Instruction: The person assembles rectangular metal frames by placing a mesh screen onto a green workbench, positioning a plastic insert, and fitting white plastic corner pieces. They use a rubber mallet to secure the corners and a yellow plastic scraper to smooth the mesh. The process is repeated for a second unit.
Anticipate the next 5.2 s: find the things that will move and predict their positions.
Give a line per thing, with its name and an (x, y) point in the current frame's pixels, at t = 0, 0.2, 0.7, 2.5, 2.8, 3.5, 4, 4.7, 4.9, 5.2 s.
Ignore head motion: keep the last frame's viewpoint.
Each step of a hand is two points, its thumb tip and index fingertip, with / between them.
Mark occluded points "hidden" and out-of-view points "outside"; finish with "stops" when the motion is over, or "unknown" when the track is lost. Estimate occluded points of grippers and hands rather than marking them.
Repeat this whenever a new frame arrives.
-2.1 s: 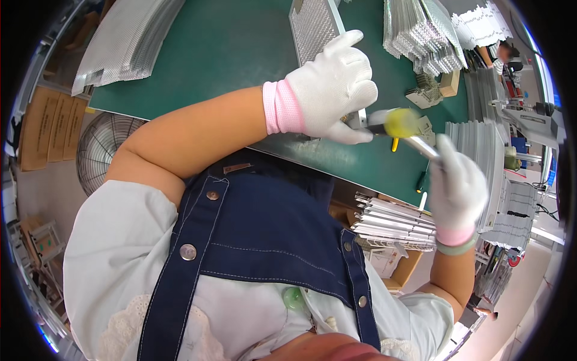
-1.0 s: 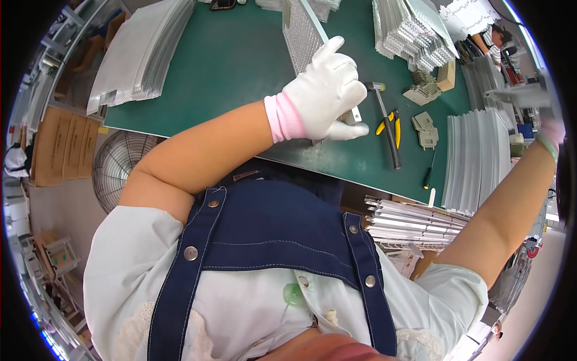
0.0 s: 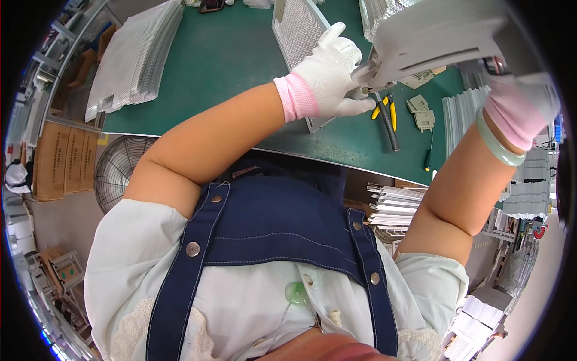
metal-framed mesh filter panel: (305, 43) (306, 43) (301, 47) (296, 43) (299, 42) (301, 47) (303, 47) (286, 62) (263, 117) (268, 116)
orange power drill with gray feeder: (460, 45) (422, 23) (409, 18) hidden outside (402, 0) (404, 3) (485, 71) (498, 139) (503, 145)
left hand: (370, 108)/(364, 76) (372, 106)/(366, 78) (371, 103)/(367, 74) (360, 100)/(366, 80) (364, 101)/(359, 86) (367, 102)/(368, 75) (366, 102)/(376, 77) (350, 127)/(362, 112) (298, 86)/(286, 69) (238, 60)/(231, 45)

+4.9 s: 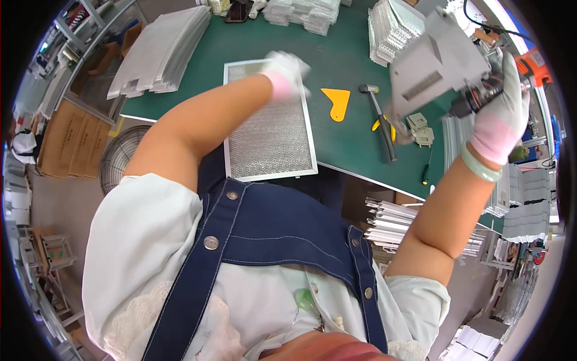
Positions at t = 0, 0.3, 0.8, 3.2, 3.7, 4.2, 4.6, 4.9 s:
metal-framed mesh filter panel: (269, 122) (274, 122) (351, 174) (359, 151) (354, 137) (276, 91) (272, 96) (261, 48)
rubber mallet with black handle: (381, 120) (381, 120) (381, 120) (381, 120) (381, 120) (381, 120) (379, 113) (376, 70)
orange power drill with gray feeder: (455, 79) (466, 99) (420, 82) (413, 73) (463, 45) (482, 39) (494, 36) (494, 36)
left hand: (303, 95)/(293, 79) (251, 67)/(246, 53) (322, 166)/(323, 159) (358, 137)/(354, 127) (320, 113)/(326, 99) (233, 132)/(246, 111) (261, 156)/(280, 139) (252, 123)/(269, 99)
right hand: (505, 59)/(503, 60) (514, 84)/(510, 86) (467, 65)/(470, 60) (476, 43)/(475, 18) unknown

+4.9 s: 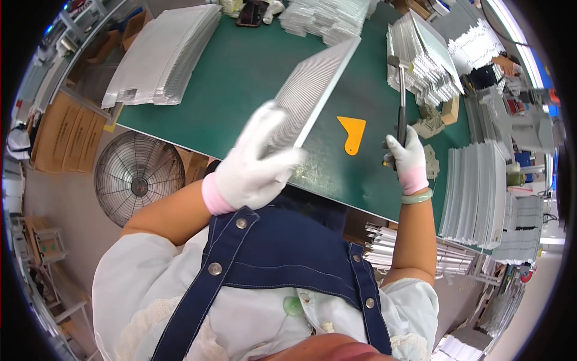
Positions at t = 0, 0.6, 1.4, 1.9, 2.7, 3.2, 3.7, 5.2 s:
metal-framed mesh filter panel: (305, 99) (295, 85) (280, 122) (291, 113) (501, 197) (493, 197) stops
rubber mallet with black handle: (402, 110) (396, 33) (383, 120) (382, 128) stops
fine notched mesh sheet: (153, 56) (153, 56) (153, 56) (153, 56) (153, 56) (150, 48) (157, 51) (292, 136)
left hand: (274, 167)/(299, 151) (270, 159)/(285, 161) (291, 185)/(302, 163) (240, 149)/(243, 162) (310, 174)/(305, 169) (122, 85)/(115, 75) (113, 92)/(114, 78) outside
right hand: (390, 137)/(395, 129) (400, 63)/(408, 37) (384, 137)/(392, 125) (341, 187)/(332, 182) (500, 246)/(503, 246) (383, 200)/(393, 192) (322, 184)/(330, 170) (362, 2)/(377, 9)

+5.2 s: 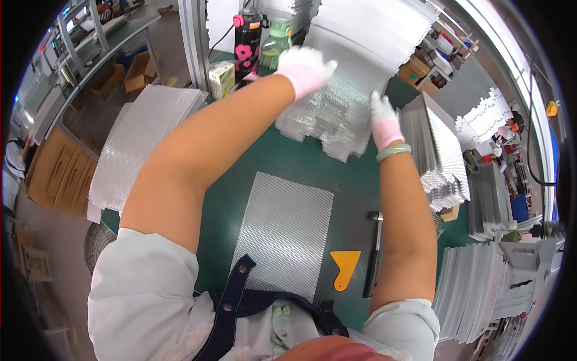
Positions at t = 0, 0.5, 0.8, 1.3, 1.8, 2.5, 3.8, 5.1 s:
coarse notched mesh sheet: (335, 99) (376, 52) (339, 211) (279, 262) (280, 255) (281, 254) (300, 311) hidden
fine notched mesh sheet: (140, 144) (140, 144) (140, 144) (140, 144) (140, 144) (140, 144) (257, 137) (286, 230)
left hand: (330, 63)/(312, 59) (313, 16)/(322, 41) (305, 202)/(290, 161) (260, 262)/(235, 236) (256, 260)/(235, 237) (250, 264)/(249, 238) (282, 277)/(293, 247) (251, 269)/(229, 254)
right hand: (371, 92)/(385, 95) (422, 90)/(427, 80) (378, 242)/(383, 225) (307, 286)/(326, 276) (306, 286)/(325, 275) (304, 292)/(312, 277) (297, 312)/(339, 282) (298, 277)/(329, 259)

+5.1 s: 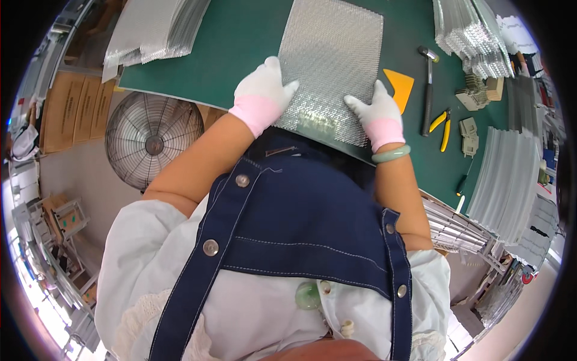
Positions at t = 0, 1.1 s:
fine notched mesh sheet: (328, 70) (324, 59)
left hand: (295, 83)/(270, 68) (283, 136)/(290, 117)
right hand: (348, 99)/(381, 85) (331, 136)/(351, 112)

